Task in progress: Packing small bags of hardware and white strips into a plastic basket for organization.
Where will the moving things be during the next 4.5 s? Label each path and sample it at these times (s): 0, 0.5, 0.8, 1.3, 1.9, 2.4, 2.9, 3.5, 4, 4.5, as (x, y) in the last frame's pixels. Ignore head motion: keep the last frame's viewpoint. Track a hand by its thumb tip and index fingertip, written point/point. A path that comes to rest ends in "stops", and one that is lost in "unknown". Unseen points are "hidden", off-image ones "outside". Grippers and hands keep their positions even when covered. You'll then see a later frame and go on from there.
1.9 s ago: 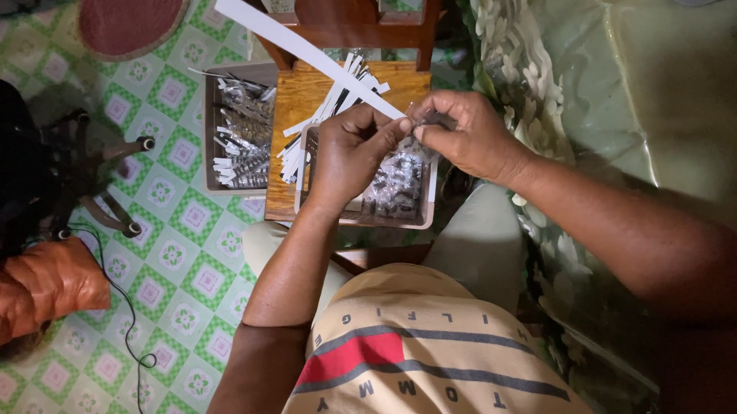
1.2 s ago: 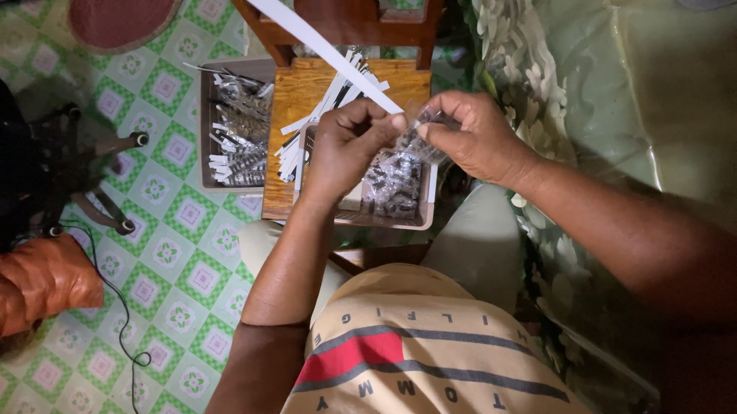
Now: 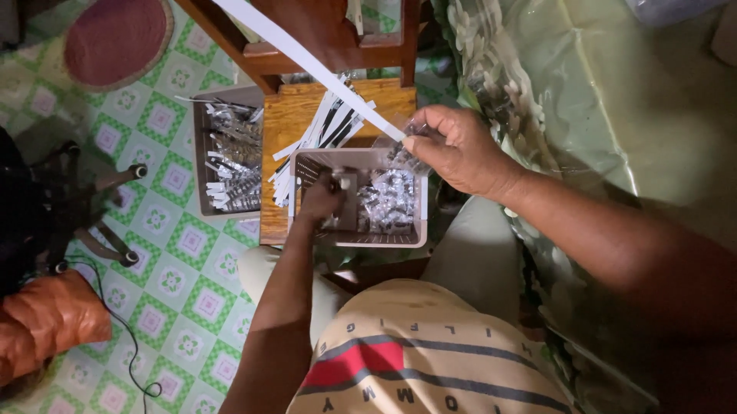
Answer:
long white strip with attached hardware bags: (332, 82) (304, 101) (293, 126) (286, 136) (283, 143) (282, 136) (285, 118) (295, 100) (351, 83) (377, 107)
small metal stapler with cream tip: (339, 186) (332, 154) (344, 160) (358, 158) (360, 157) (360, 158) (364, 164) (357, 150) (333, 157) hidden
left hand: (350, 203)/(343, 189) (341, 177)/(331, 141) (361, 179)/(330, 156) (379, 179)/(355, 153) (379, 175)/(358, 150) (375, 173)/(358, 152) (385, 180)/(362, 170) (377, 166)/(358, 156) (349, 169)/(334, 172) (336, 206)/(329, 206)
right hand: (407, 143)/(405, 132) (398, 148)/(394, 139) (394, 155)/(394, 146) (391, 160)/(389, 155) (393, 159)/(392, 157) (394, 167)/(390, 148) (385, 171)/(384, 142) (387, 161)/(375, 117) (401, 138)/(399, 121) (400, 129)/(403, 117)

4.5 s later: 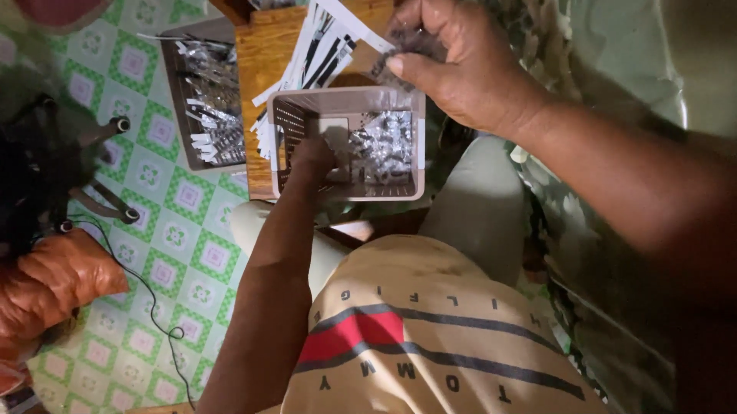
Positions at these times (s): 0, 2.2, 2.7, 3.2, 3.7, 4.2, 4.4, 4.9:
long white strip with attached hardware bags: (359, 29) hidden (377, 25) (388, 23) (374, 22) (337, 31) (323, 32) (280, 64)
small clear bag of hardware: hidden hidden (372, 135) (375, 137) (361, 147) (334, 141) (322, 159) (335, 146)
left hand: (331, 154)/(323, 154) (372, 147)/(363, 129) (366, 136)/(366, 133) (367, 128)/(374, 122) (356, 141)/(354, 145) (321, 162)/(329, 136) (317, 158)/(317, 146) (325, 145)/(307, 132)

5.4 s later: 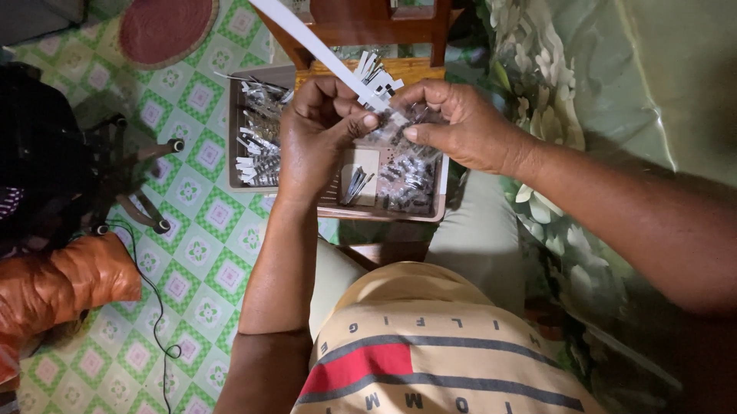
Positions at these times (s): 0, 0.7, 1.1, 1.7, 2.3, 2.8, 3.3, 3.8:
long white strip with attached hardware bags: (340, 69) (357, 57) (354, 59) (354, 57) (325, 67) (307, 88) (313, 81) (322, 86)
small clear bag of hardware: (383, 124) (385, 121) (386, 132) (358, 135) (382, 130) (385, 133) (393, 133) (400, 134)
left hand: (376, 115)/(353, 100) (373, 111)/(359, 96) (370, 124)/(362, 127) (322, 164)/(347, 129) (369, 130)/(365, 122) (381, 126)/(365, 131) (392, 128)/(373, 133) (394, 131)/(385, 138)
right hand: (407, 133)/(394, 108) (414, 117)/(406, 99) (416, 118)/(406, 101) (413, 118)/(405, 95) (406, 133)/(394, 109) (398, 137)/(386, 110) (403, 132)/(384, 116) (401, 137)/(405, 134)

